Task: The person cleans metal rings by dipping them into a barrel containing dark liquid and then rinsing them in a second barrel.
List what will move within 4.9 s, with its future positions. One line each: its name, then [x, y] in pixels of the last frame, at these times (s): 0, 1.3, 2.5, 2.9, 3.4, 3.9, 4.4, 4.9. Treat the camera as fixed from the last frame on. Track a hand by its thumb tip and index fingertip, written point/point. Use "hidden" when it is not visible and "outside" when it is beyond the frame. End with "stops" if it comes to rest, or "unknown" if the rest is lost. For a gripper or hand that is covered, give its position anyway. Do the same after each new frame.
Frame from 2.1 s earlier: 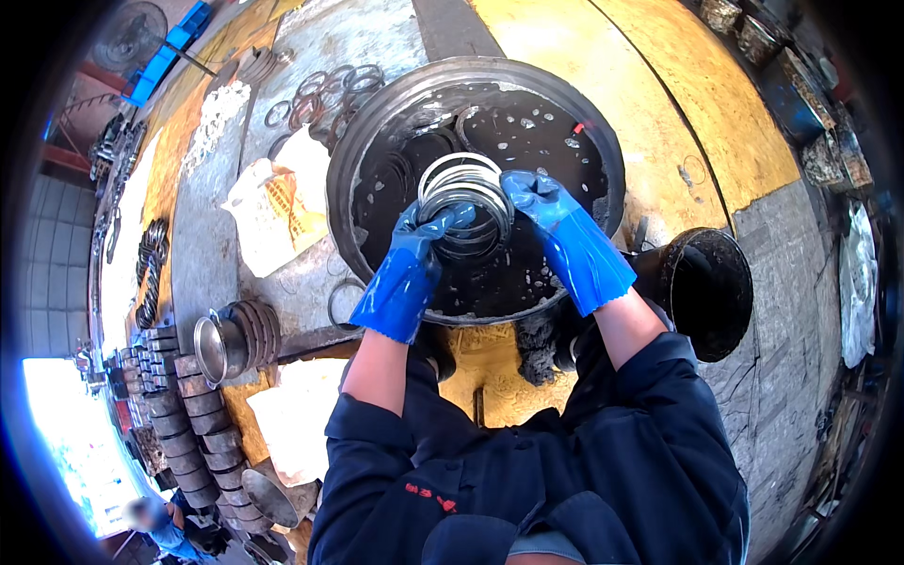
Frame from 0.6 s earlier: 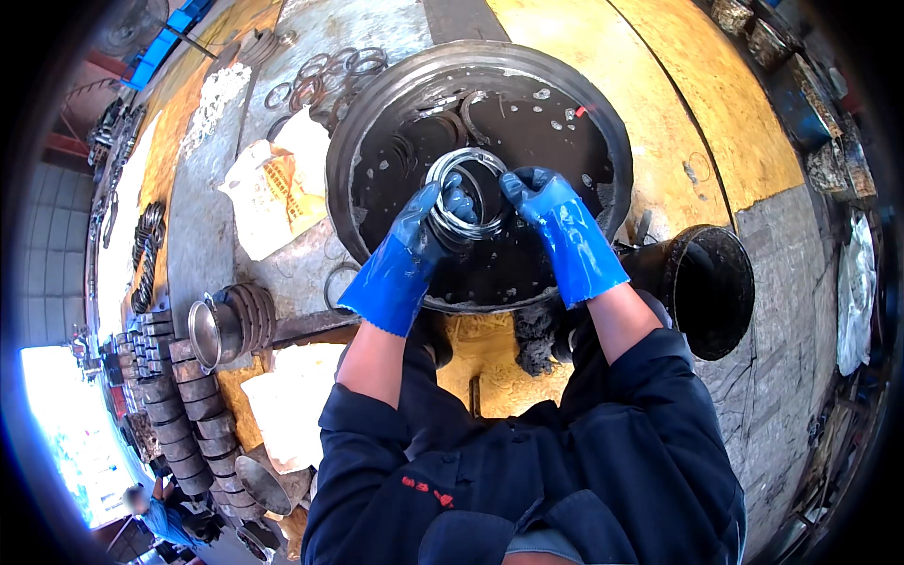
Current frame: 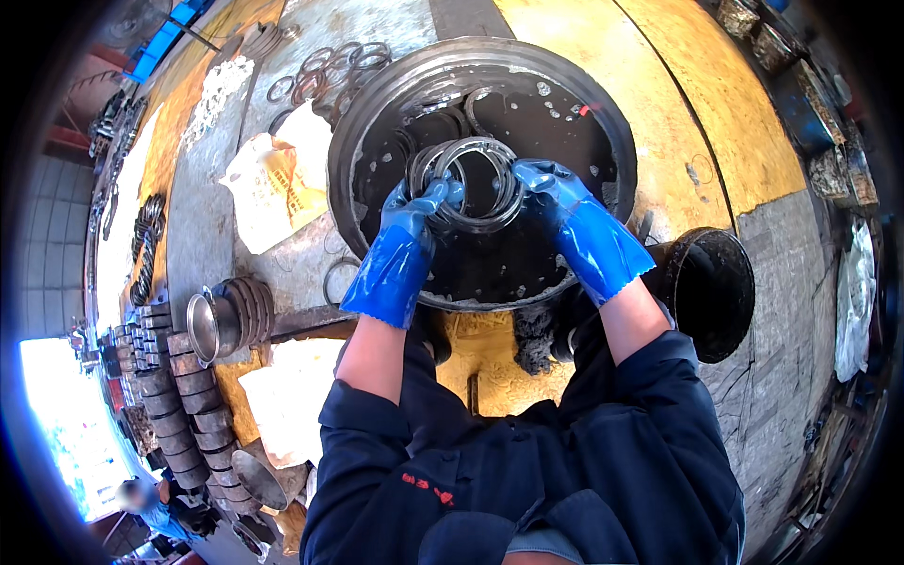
bunch of shiny metal rings: [475, 184] [435, 182] [472, 185] [467, 184] [459, 179] [404, 177] [471, 210] [467, 186]
bunch of dark metal rings: [463, 186] [548, 183] [492, 182] [495, 178] [500, 170] [512, 163] [485, 199] [491, 189]
left hand: [443, 184]/[440, 170] [379, 171]/[408, 156] [434, 182]/[457, 177] [430, 181]/[447, 174] [422, 172]/[442, 164] [371, 171]/[386, 160] [425, 172]/[458, 175] [429, 173]/[452, 172]
right hand: [524, 155]/[507, 160] [556, 133]/[524, 141] [508, 174]/[497, 173] [514, 182]/[498, 173] [512, 176]/[502, 170] [548, 156]/[533, 156] [513, 189]/[501, 189] [502, 189]/[507, 189]

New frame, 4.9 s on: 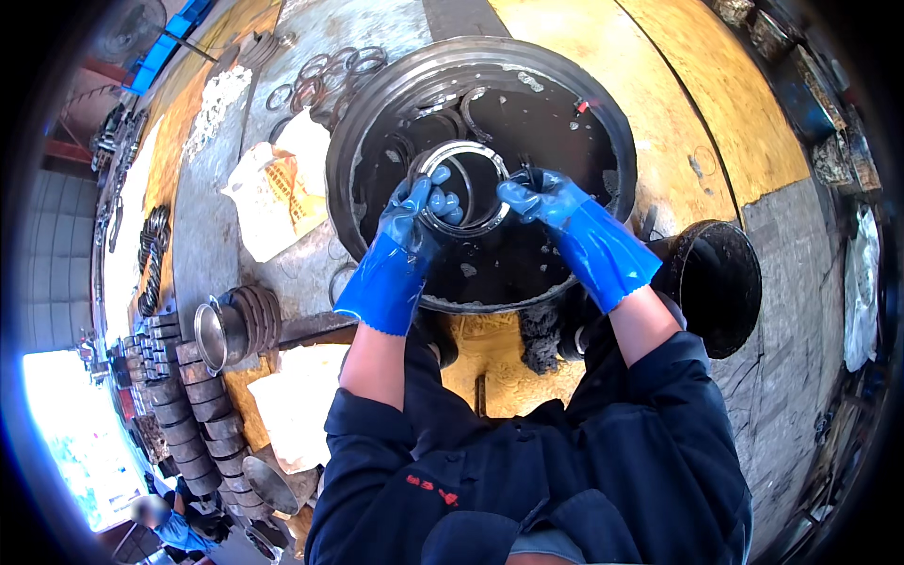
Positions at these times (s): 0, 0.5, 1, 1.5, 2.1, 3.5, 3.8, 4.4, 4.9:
bunch of shiny metal rings: [463, 188] [462, 189] [463, 188] [463, 184] [433, 183] [370, 259] [377, 259] [386, 259] [378, 263]
bunch of dark metal rings: [487, 191] [481, 192] [475, 196] [473, 191] [534, 154] [537, 203] [553, 198] [547, 201] [535, 209]
left hand: [424, 178]/[447, 175] [429, 179]/[447, 175] [437, 186]/[442, 176] [431, 183]/[434, 174] [399, 181]/[414, 173] [387, 267]/[392, 265] [394, 268]/[394, 267] [411, 263]/[411, 266] [389, 267]/[388, 269]
right hand: [499, 190]/[504, 190] [498, 192]/[495, 192] [507, 191]/[506, 183] [509, 180]/[498, 179] [560, 134]/[548, 135] [545, 181]/[528, 190] [564, 186]/[552, 191] [561, 186]/[547, 194] [547, 195]/[528, 203]

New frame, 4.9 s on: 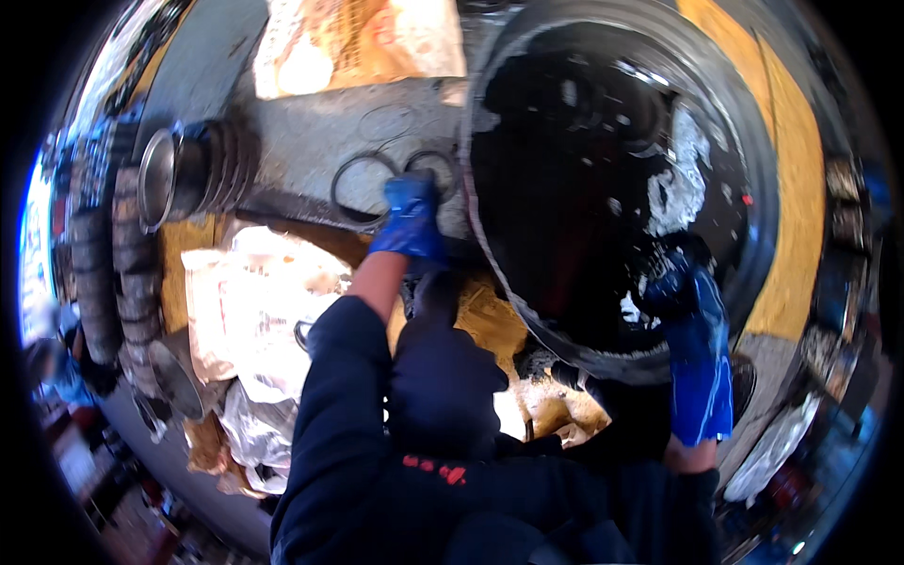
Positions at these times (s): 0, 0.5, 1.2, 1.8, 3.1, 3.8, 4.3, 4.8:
bunch of dark metal rings: [672, 268] [658, 250] [240, 324] [310, 335] stops
bunch of oily metal rings: hidden hidden hidden hidden [702, 351] [693, 379] [687, 397] [771, 372]
left hand: [427, 183]/[423, 184] [665, 259]/[660, 224] [247, 339]/[242, 336] [251, 377]/[248, 372] [615, 318]/[613, 293] [590, 329]/[586, 302] [608, 323]/[601, 293] [679, 297]/[683, 266]
right hand: [700, 273]/[671, 258] [744, 270]/[727, 278] [607, 281]/[612, 260] [591, 281]/[594, 261] [707, 390]/[703, 389] [659, 382]/[660, 376] [686, 413]/[692, 399] [779, 381]/[775, 365]

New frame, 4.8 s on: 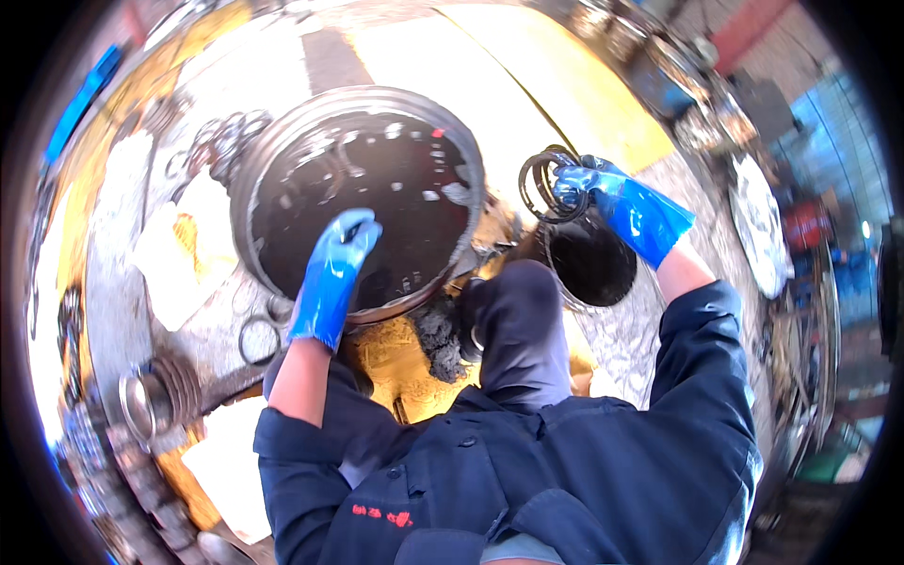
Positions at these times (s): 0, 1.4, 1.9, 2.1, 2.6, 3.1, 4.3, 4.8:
bunch of oily metal rings: [554, 185] hidden hidden hidden [402, 271] [382, 277] hidden [389, 260]
left hand: [374, 232]/[372, 218] [246, 201]/[264, 187] [288, 190]/[296, 182] [301, 193]/[309, 184] [291, 192]/[290, 178] [260, 197]/[273, 186] [253, 204]/[272, 184] [255, 193]/[270, 189]
right hand: [561, 180]/[554, 178] [380, 253]/[394, 249] [375, 239]/[388, 236] [388, 239]/[401, 237] [379, 246]/[391, 244] [371, 269]/[376, 273] [378, 256]/[379, 254] [371, 261]/[374, 257]

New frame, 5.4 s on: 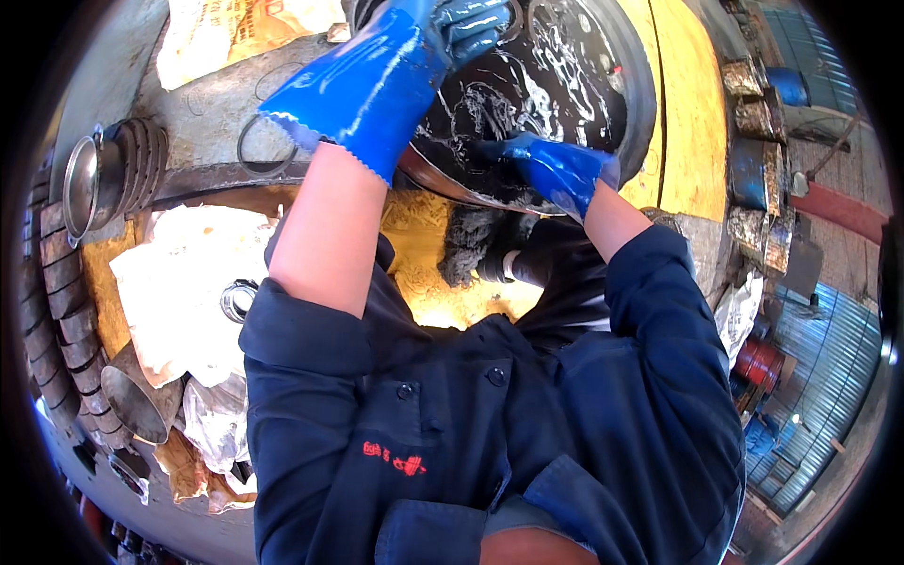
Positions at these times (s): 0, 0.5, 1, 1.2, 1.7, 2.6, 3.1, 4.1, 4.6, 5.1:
bunch of oily metal rings: [487, 155] [497, 156] [499, 142] [500, 137] [502, 125] [501, 132] [500, 136] hidden hidden hidden
right hand: [501, 155]/[500, 145] [501, 145]/[498, 154] [491, 157]/[497, 149] [483, 137]/[488, 133] [487, 129]/[487, 127] [496, 138]/[497, 143] [490, 142]/[492, 144] [496, 153]/[493, 155] [484, 146]/[491, 145] [492, 149]/[501, 148]

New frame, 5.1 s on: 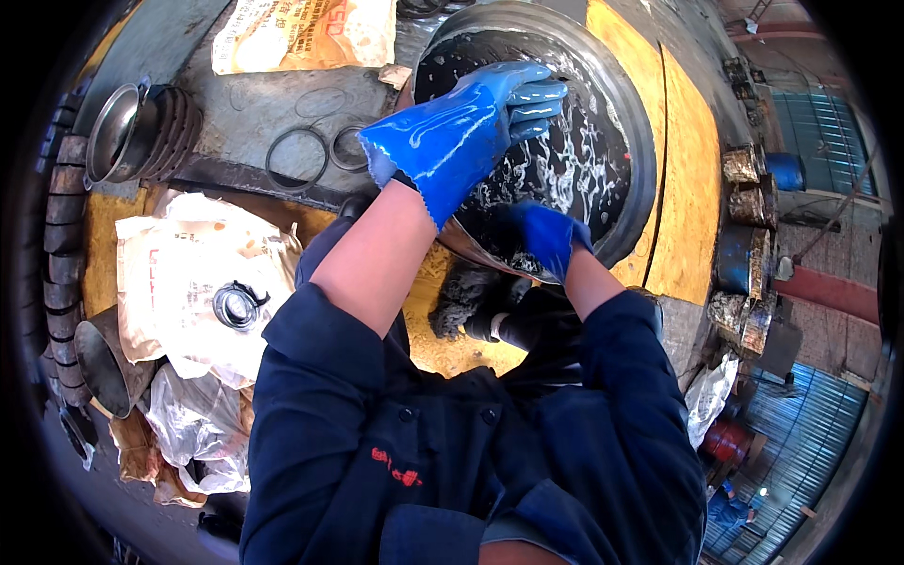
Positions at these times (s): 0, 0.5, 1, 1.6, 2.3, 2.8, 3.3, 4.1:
bunch of oily metal rings: hidden hidden [498, 200] [522, 186] [520, 158] [559, 167] [544, 179] [540, 159]
left hand: [536, 70]/[547, 71] [532, 71]/[545, 75] [528, 67]/[534, 74] [513, 66]/[523, 80] [499, 137]/[501, 143] [509, 114]/[514, 121] [488, 85]/[500, 92] [506, 108]/[516, 112]
right hand: [505, 216]/[512, 216] [500, 213]/[505, 215] [497, 208]/[499, 205] [522, 184]/[514, 185] [573, 151]/[554, 144] [589, 159]/[573, 152] [569, 163]/[551, 164] [580, 159]/[567, 157]

